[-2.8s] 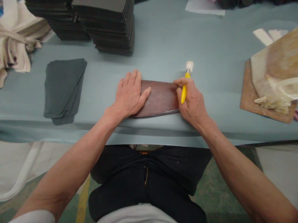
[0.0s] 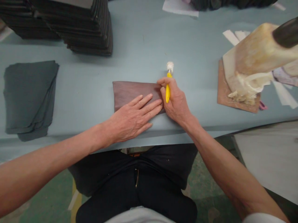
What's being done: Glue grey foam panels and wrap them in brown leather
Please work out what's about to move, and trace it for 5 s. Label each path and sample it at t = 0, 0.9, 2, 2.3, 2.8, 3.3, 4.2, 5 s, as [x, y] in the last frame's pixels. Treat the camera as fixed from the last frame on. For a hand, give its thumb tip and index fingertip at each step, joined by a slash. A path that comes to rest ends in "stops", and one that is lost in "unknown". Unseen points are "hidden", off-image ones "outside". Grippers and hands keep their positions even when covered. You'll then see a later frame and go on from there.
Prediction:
yellow-handled glue brush: [169, 82] [194, 89] [194, 89] [191, 89] [193, 88] [202, 83] [205, 89] [180, 97]
brown leather-covered panel: [138, 99] [138, 99] [138, 99] [138, 99] [142, 100] [147, 98] [133, 65] [24, 63]
thin stack of grey foam panels: hidden hidden hidden hidden hidden [168, 107] [168, 107] [141, 104]
left hand: [151, 124]/[161, 107] [150, 130]/[158, 110] [165, 122]/[172, 107] [160, 120]/[167, 102] [147, 115]/[152, 96] [159, 111]/[161, 91] [119, 75]/[127, 74] outside
right hand: [162, 89]/[158, 84] [181, 95]/[181, 89] [180, 93]/[183, 89] [176, 95]/[180, 90] [179, 94]/[181, 88] [185, 86]/[189, 81] [185, 89]/[189, 88] [164, 104]/[168, 97]

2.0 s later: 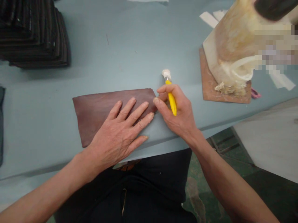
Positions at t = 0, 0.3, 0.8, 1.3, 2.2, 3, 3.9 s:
yellow-handled glue brush: [170, 92] [168, 93] [169, 91] [175, 86] [175, 97] [156, 104] [156, 104]
brown leather-covered panel: [114, 116] [114, 116] [116, 113] [119, 111] [85, 78] outside outside
thin stack of grey foam panels: hidden hidden hidden [143, 120] [143, 120] [114, 119] [114, 119]
left hand: [145, 135]/[152, 115] [136, 136]/[141, 114] [121, 133]/[121, 110] [133, 127]/[130, 103] [42, 105]/[67, 95] unknown
right hand: [155, 100]/[158, 94] [152, 103]/[155, 95] [155, 100]/[157, 93] [156, 92]/[160, 85] [149, 101]/[159, 96] [139, 116]/[145, 105] [139, 115]/[143, 106]

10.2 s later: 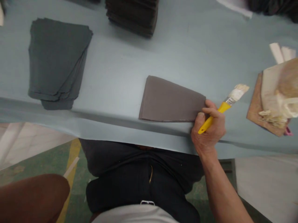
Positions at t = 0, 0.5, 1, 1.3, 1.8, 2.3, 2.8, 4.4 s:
yellow-handled glue brush: [223, 109] [222, 111] [217, 116] [213, 119] [211, 120] [213, 119] [206, 115] [211, 113]
right hand: [201, 115]/[202, 110] [198, 116]/[203, 113] [196, 119]/[199, 115] [193, 121]/[197, 115] [189, 122]/[195, 115] [188, 121]/[194, 115] [188, 119]/[187, 117] [246, 106]/[213, 112]

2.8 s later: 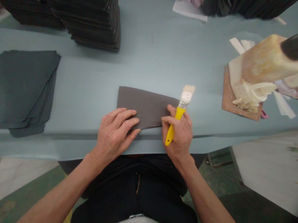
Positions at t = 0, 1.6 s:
right hand: [164, 121]/[162, 120] [200, 103]/[181, 111]

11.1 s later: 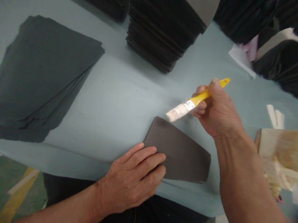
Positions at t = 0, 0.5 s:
yellow-handled glue brush: [199, 99] [189, 96]
right hand: [213, 72]/[196, 95] [196, 71]/[184, 93]

